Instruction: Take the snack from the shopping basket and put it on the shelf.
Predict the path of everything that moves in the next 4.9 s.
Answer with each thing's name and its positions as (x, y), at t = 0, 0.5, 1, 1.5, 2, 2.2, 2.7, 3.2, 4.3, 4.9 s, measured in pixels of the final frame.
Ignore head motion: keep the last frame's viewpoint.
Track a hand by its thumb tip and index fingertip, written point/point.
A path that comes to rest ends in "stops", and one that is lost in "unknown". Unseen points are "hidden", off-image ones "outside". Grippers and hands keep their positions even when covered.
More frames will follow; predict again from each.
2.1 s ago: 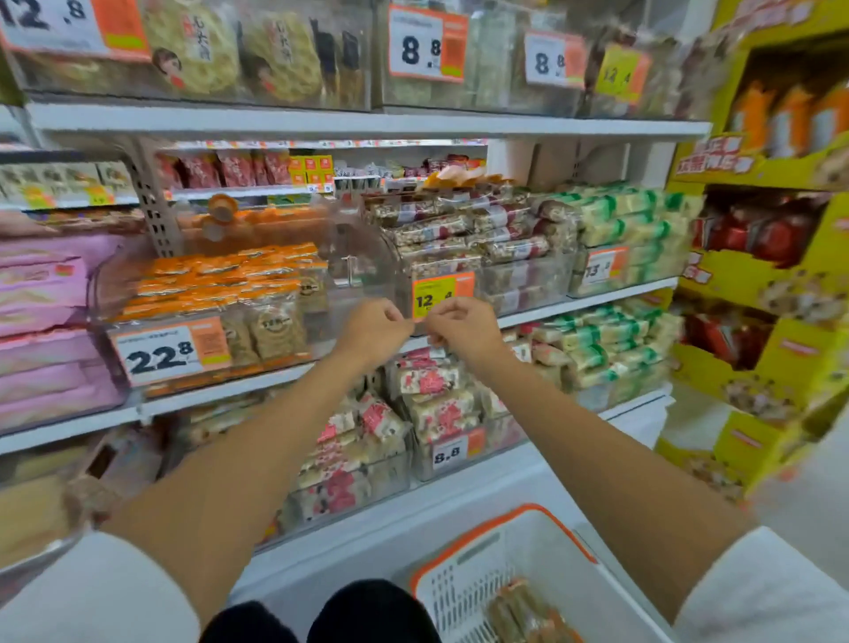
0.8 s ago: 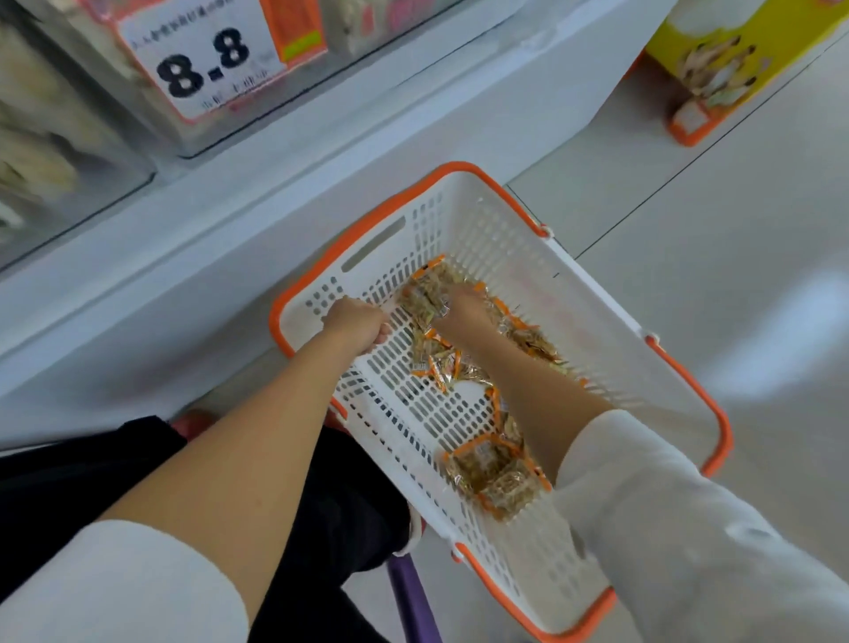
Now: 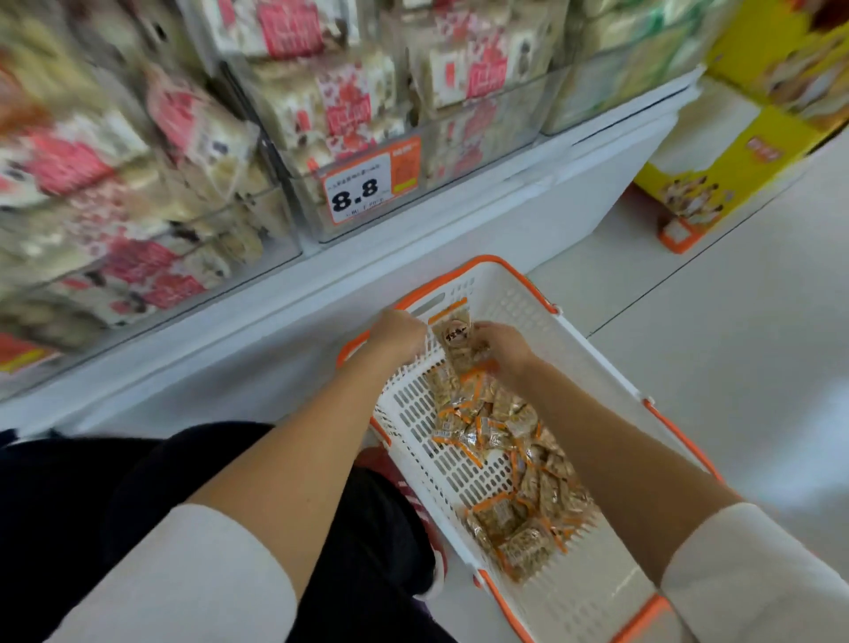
orange-edged clear snack packet: (456, 335) (407, 154) outside hidden outside outside outside stops
left hand: (422, 332)/(425, 338) (368, 130)/(345, 134) unknown
right hand: (469, 349)/(466, 345) (427, 152)/(411, 166) outside unknown

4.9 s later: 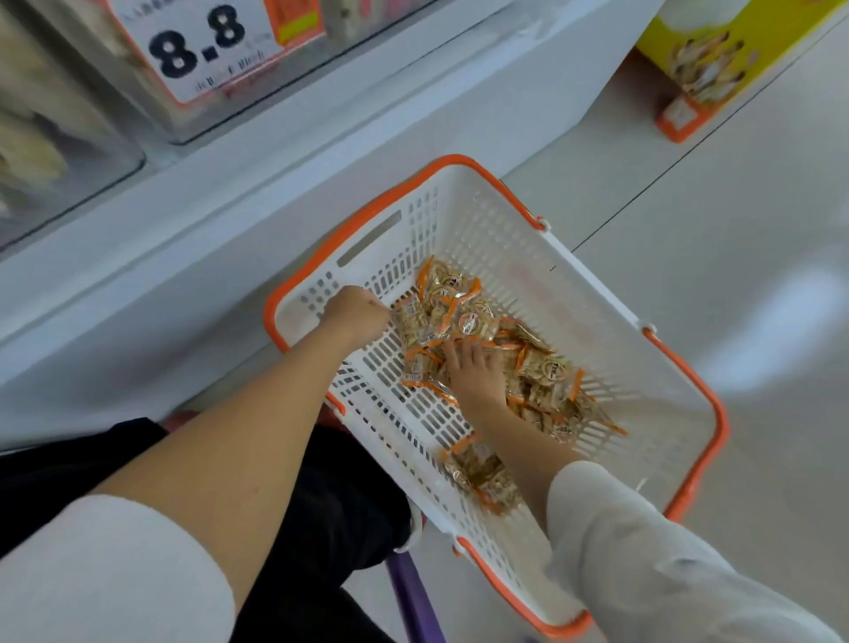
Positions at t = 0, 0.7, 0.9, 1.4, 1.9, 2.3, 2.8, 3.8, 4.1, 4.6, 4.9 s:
orange-edged clear snack packet: hidden (365, 184) outside hidden hidden hidden hidden hidden hidden hidden hidden
left hand: (374, 319)/(380, 326) (331, 206)/(317, 174) (207, 85)/(219, 81) unknown
right hand: (466, 386)/(457, 336) (378, 205)/(375, 189) (268, 28)/outside unknown

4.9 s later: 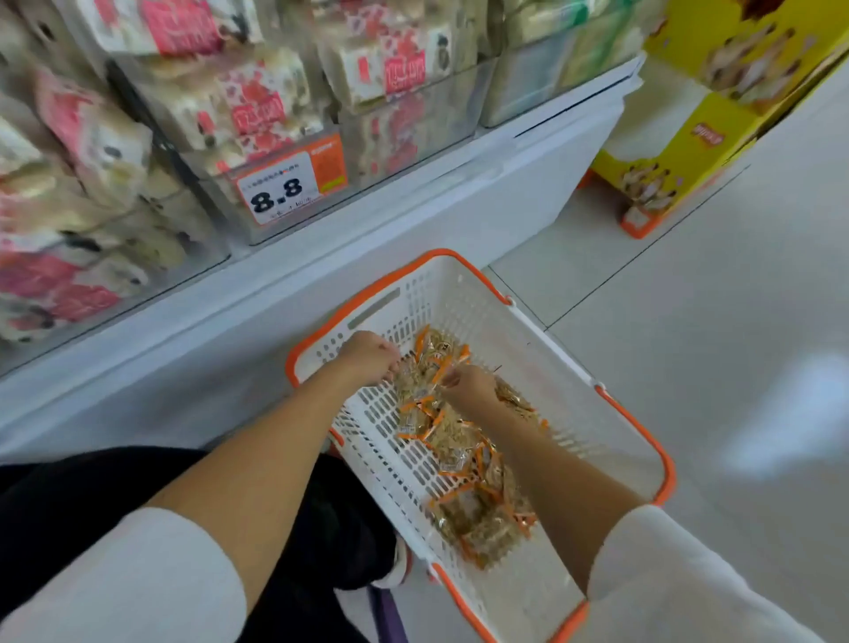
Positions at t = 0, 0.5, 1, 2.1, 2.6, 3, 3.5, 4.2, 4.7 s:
orange-edged clear snack packet: hidden hidden (427, 379) outside hidden outside outside outside outside
left hand: (393, 355)/(394, 367) (374, 375)/(381, 385) (372, 361)/(379, 358) outside unknown
right hand: (448, 393)/(452, 395) (421, 423)/(400, 386) (423, 377)/(421, 386) outside unknown

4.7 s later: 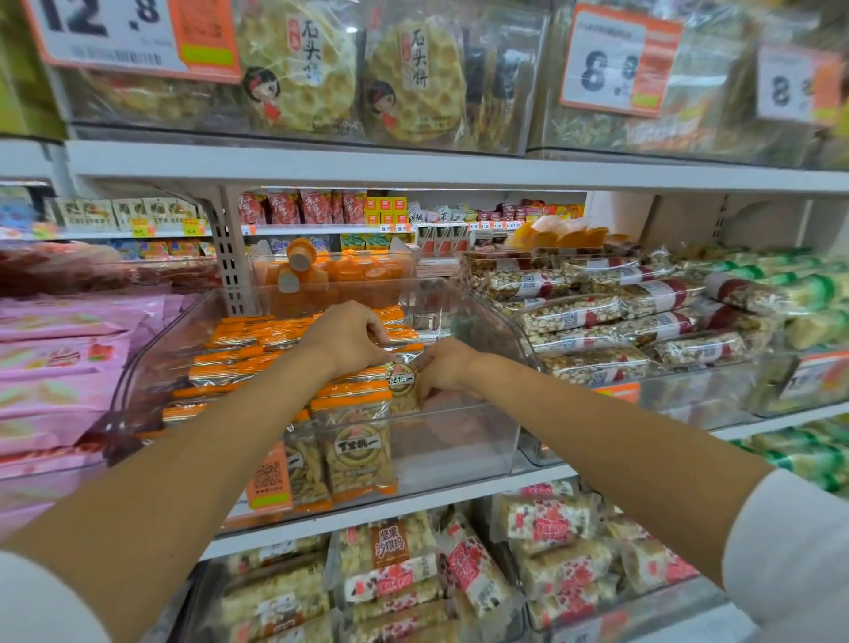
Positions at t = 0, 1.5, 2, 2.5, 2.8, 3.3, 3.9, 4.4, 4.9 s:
orange-edged clear snack packet: hidden hidden hidden hidden hidden outside (608, 616) (549, 440) (438, 342)
left hand: (394, 356)/(388, 347) outside outside outside outside outside (602, 591)/(592, 583) (522, 405)/(528, 435) (383, 320)/(394, 297)
right hand: (423, 402)/(416, 384) outside outside outside outside outside (618, 612)/(633, 631) (541, 476)/(538, 441) (437, 334)/(429, 297)

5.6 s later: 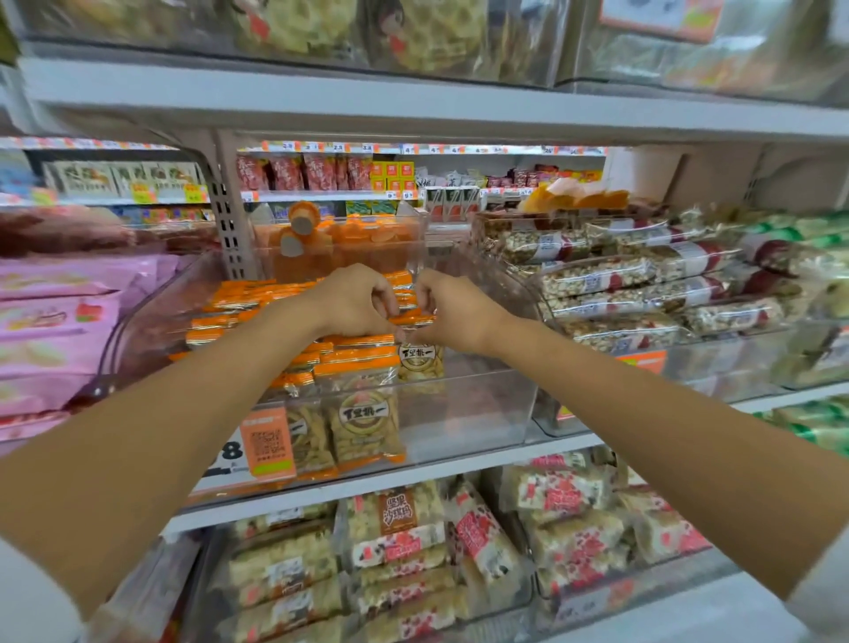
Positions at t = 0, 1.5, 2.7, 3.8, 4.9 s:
orange-edged clear snack packet: (418, 351) (413, 356) (401, 341) (410, 356) (410, 356)
left hand: (408, 341)/(398, 321) (396, 309)/(395, 317) (352, 345)/(354, 334) (399, 323)/(395, 317) outside
right hand: (405, 344)/(423, 310) (432, 350)/(435, 355) (397, 317)/(399, 392) (455, 369)/(450, 360) outside

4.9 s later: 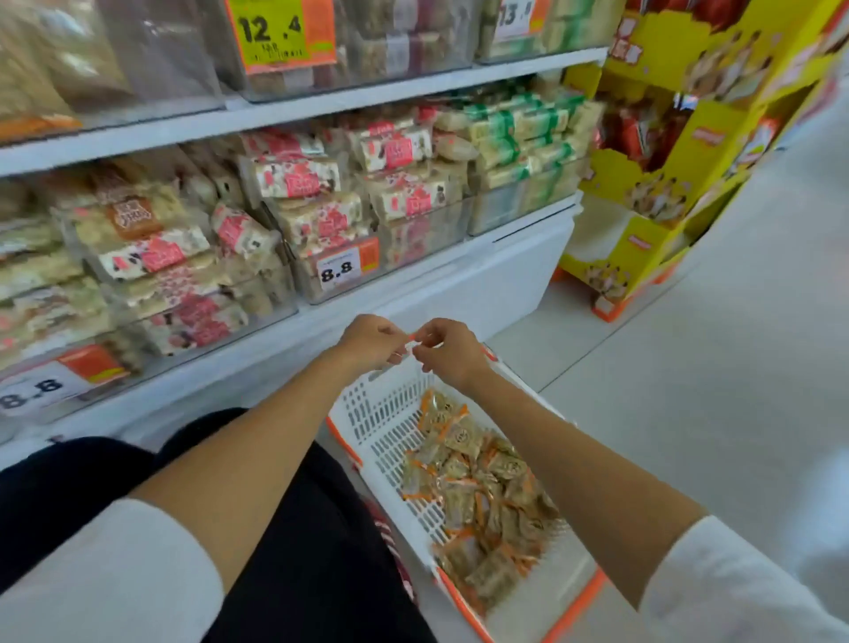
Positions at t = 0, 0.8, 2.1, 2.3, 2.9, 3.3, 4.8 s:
orange-edged clear snack packet: hidden hidden (383, 257) (337, 194) outside outside outside
left hand: (406, 337)/(403, 349) (410, 446)/(416, 451) (370, 248)/(361, 249) (331, 212)/(316, 183) outside outside (227, 67)/(236, 71)
right hand: (421, 354)/(419, 348) (466, 538)/(437, 491) (387, 230)/(391, 247) (345, 164)/(343, 183) outside (81, 3)/outside (224, 87)/(245, 77)

